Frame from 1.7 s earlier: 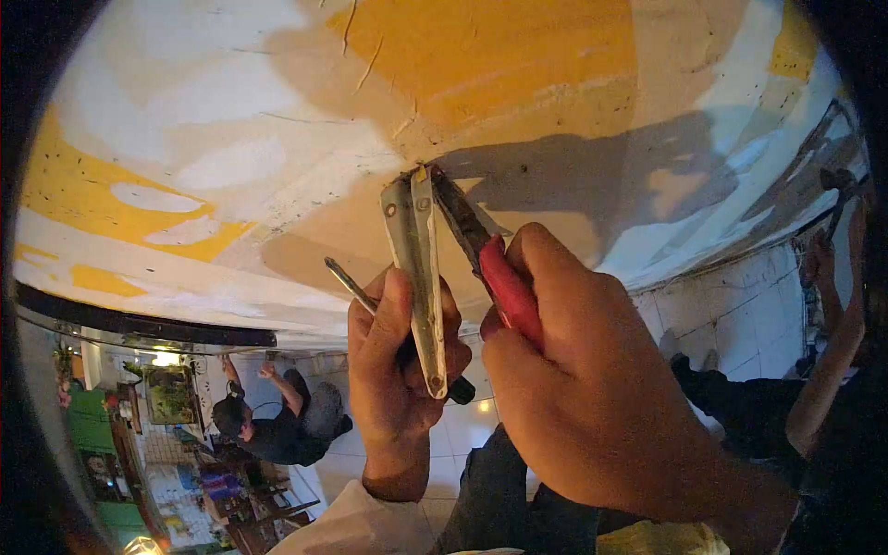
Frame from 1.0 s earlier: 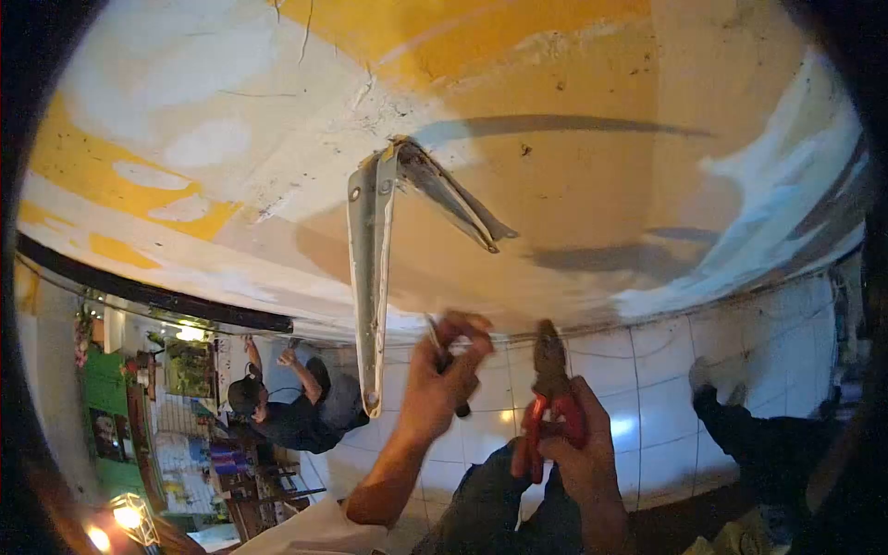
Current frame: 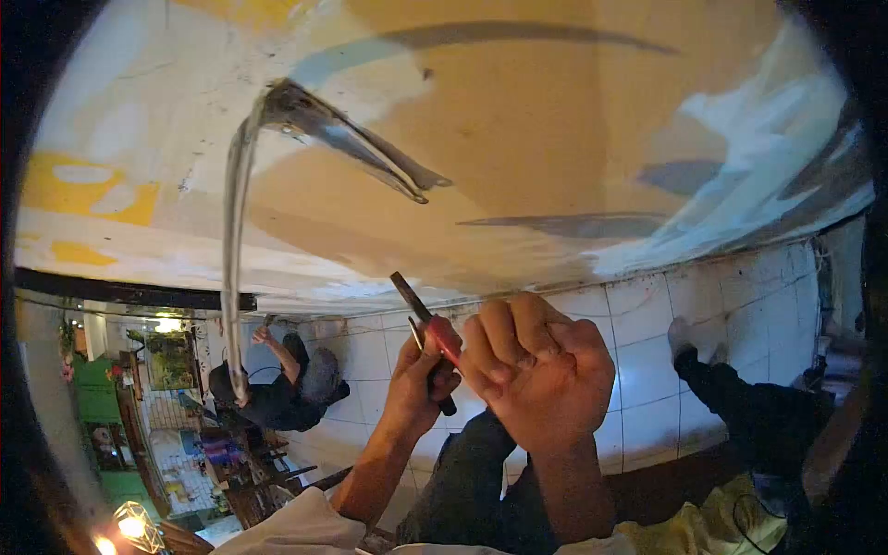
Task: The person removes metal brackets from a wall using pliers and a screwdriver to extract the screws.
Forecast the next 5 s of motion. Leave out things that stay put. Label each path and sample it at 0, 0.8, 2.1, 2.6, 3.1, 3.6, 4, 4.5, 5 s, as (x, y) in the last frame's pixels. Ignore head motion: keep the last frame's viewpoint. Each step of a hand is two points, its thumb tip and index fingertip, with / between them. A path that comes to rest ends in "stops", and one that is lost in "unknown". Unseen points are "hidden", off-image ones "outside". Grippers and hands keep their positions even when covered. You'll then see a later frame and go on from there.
red-handled pliers: (433, 326) (514, 357) (530, 344) (522, 356) (517, 362) (524, 359) (523, 362) (523, 357) (552, 352)
black-handled screwdriver: (434, 377) (231, 295) (207, 248) (215, 320) (204, 305) (386, 268) (393, 252) (393, 256) (393, 261)
white metal shelf bracket: (240, 173) (240, 173) (257, 182) (241, 185) (240, 185) (396, 146) (415, 114) (375, 151) (321, 173)
left hand: (434, 333)/(448, 332) (257, 220)/(192, 204) (275, 147)/(239, 137) (278, 207)/(230, 180) (287, 223)/(228, 174) (405, 226)/(402, 212) (418, 215)/(409, 210) (437, 210)/(417, 210) (427, 215)/(411, 205)
right hand: (570, 320)/(544, 354) (516, 388)/(507, 359) (533, 379)/(524, 346) (525, 401)/(516, 364) (522, 400)/(511, 366) (520, 394)/(513, 370) (518, 400)/(512, 353) (525, 397)/(516, 361) (547, 394)/(541, 351)

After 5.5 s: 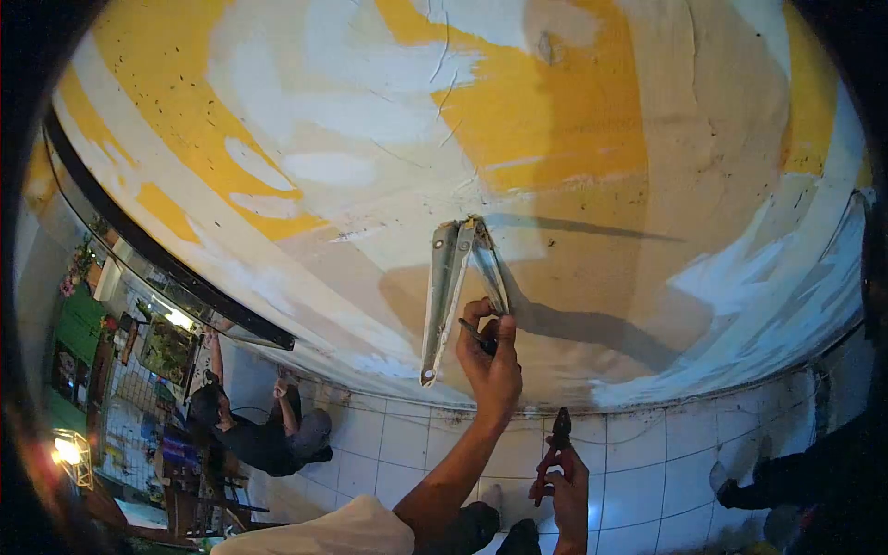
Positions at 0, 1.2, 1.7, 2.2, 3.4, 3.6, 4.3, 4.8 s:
red-handled pliers: (558, 445) (565, 429) (557, 431) (707, 530) (638, 532) (643, 532) (604, 469) (627, 493)
black-handled screwdriver: (483, 337) (412, 291) (392, 279) hidden (410, 282) (409, 284) hidden hidden
white metal shelf bracket: (448, 266) (449, 264) (430, 253) (435, 255) (446, 257) (447, 260) (445, 251) (442, 254)
left hand: (511, 315)/(498, 310) (448, 255)/(446, 231) (431, 240)/(436, 218) (436, 243)/(440, 218) (447, 244)/(449, 224) (446, 250)/(449, 228) (465, 246)/(450, 208) (453, 233)/(457, 210)
right hand: (547, 478)/(550, 448) (552, 461)/(553, 437) (543, 464)/(548, 436) outside/(694, 502) (626, 494)/(588, 495) (618, 493)/(584, 498) (559, 495)/(597, 462) (597, 505)/(621, 487)

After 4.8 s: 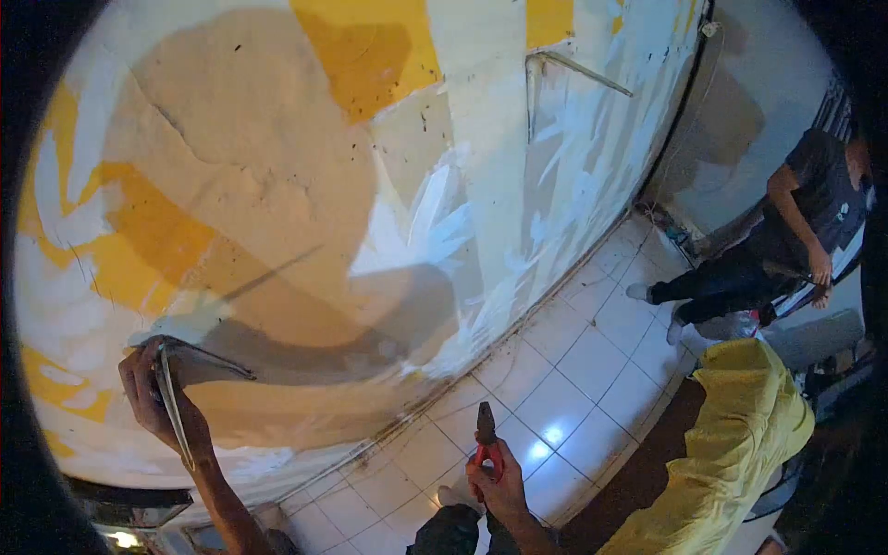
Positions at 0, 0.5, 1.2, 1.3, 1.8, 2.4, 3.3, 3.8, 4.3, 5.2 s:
red-handled pliers: (487, 441) (507, 468) (503, 469) (508, 468) (545, 263) (549, 167) (451, 298) (287, 369) (290, 366) (384, 439)
black-handled screwdriver: hidden hidden hidden hidden hidden hidden (164, 412) (155, 406) (166, 407) (180, 443)
left hand: (162, 359)/(156, 340) (172, 360)/(157, 344) (168, 359)/(154, 344) (173, 361)/(155, 342) (166, 356)/(157, 345) (164, 359)/(155, 347) (169, 366)/(156, 359) (163, 360)/(153, 354) (168, 361)/(156, 344) (191, 396)/(166, 380)
right hand: (467, 468)/(479, 440) (494, 489)/(500, 472) (496, 490)/(497, 474) (502, 488)/(503, 473) (524, 287)/(533, 256) (523, 192)/(528, 151) (429, 318)/(435, 291) (256, 397)/(268, 370) (259, 390)/(267, 372) (374, 459)/(372, 438)

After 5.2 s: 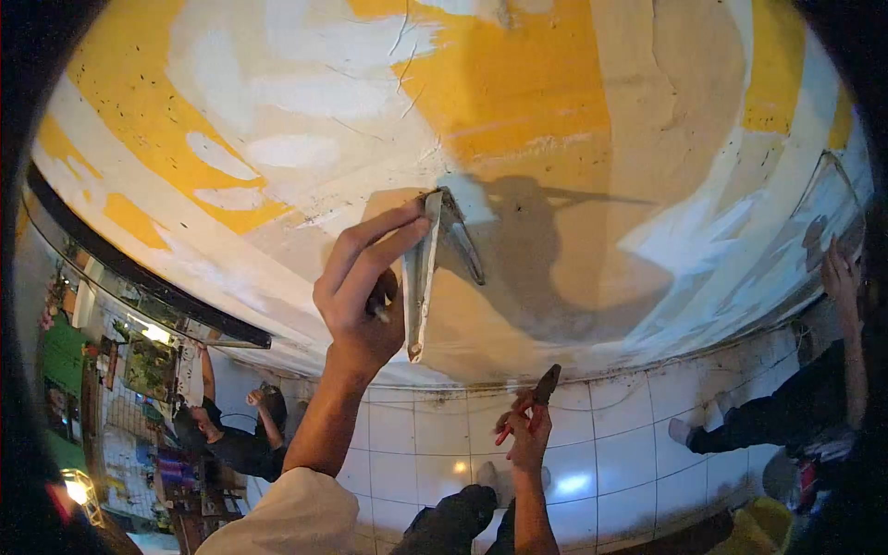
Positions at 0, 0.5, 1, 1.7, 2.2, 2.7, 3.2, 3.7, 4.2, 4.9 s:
red-handled pliers: (534, 401) (544, 464) (535, 464) (531, 468) (529, 456) (529, 427) (522, 411) (461, 412) (372, 335) (369, 337)
black-handled screwdriver: (379, 305) (371, 363) (375, 384) (421, 292) (369, 263) (488, 393) (509, 412) (458, 411) (478, 292) (463, 275)
white metal shelf bracket: (426, 239) (420, 238) (425, 241) (411, 238) (411, 234) (402, 231) (402, 231) (402, 231) (402, 231) (410, 233)
left hand: (438, 261)/(413, 227) (439, 296)/(424, 285) (438, 305)/(419, 310) (457, 249)/(421, 233) (410, 208)/(406, 196) (489, 358)/(498, 377) (512, 396)/(504, 400) (460, 373)/(483, 386) (417, 312)/(367, 272) (419, 281)/(389, 278)
right hand: (512, 414)/(522, 393) (537, 476)/(536, 462) (526, 470)/(529, 464) (523, 477)/(524, 470) (517, 472)/(519, 457) (521, 441)/(525, 424) (499, 428)/(502, 415) (460, 423)/(450, 414) (472, 308)/(473, 306) (458, 289)/(458, 292)

